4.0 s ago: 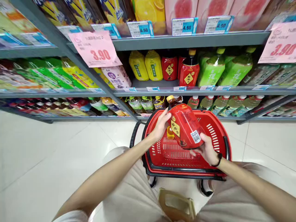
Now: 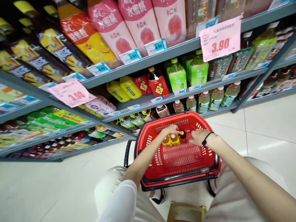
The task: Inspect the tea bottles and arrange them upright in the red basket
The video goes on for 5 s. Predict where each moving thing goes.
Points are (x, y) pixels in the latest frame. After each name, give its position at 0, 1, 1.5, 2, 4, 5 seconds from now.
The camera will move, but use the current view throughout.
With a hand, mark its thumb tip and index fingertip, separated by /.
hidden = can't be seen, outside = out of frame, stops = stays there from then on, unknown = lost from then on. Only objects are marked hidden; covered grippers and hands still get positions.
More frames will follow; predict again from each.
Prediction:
red-labeled plum drink bottle with yellow cap: (158, 84) (157, 84) (143, 106) (158, 129) (157, 147) (159, 147)
left hand: (181, 129)/(178, 128) (164, 89)/(150, 75) (146, 120)/(134, 93) (145, 137)/(148, 116) (162, 158)/(161, 131) (163, 159)/(160, 132)
right hand: (190, 141)/(192, 138) (179, 151)/(180, 146) (173, 118)/(170, 131) (174, 127)/(159, 139) unknown

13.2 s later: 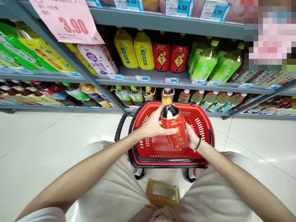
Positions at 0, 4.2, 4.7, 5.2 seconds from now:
red-labeled plum drink bottle with yellow cap: (174, 126) (189, 131) stops
left hand: (175, 131)/(173, 108) (176, 121)/(175, 121) (190, 97)/(188, 97) (204, 73)/(200, 59)

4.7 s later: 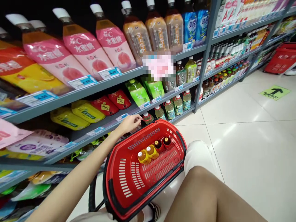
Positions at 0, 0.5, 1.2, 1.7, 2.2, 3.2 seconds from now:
green-labeled tea bottle with lime cap: (139, 94) (138, 94) (129, 95) (125, 138) (120, 155) (119, 154)
left hand: (140, 120)/(142, 120) (141, 97)/(132, 90) (135, 102)/(119, 90) (113, 148)/(106, 132) (104, 163)/(104, 141) (109, 162)/(100, 141)

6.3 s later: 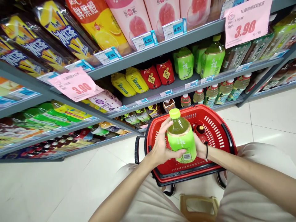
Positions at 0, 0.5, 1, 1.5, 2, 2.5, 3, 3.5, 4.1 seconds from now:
green-labeled tea bottle with lime cap: (181, 137) (181, 137) (180, 138) (180, 138) (179, 136) (174, 132) stops
left hand: (185, 153)/(170, 122) (186, 153)/(176, 125) (184, 155)/(169, 122) (183, 153)/(167, 122) (180, 141)/(167, 115) (167, 125)/(160, 111) (161, 122)/(162, 109) (173, 130)/(163, 110) (178, 136)/(162, 110)

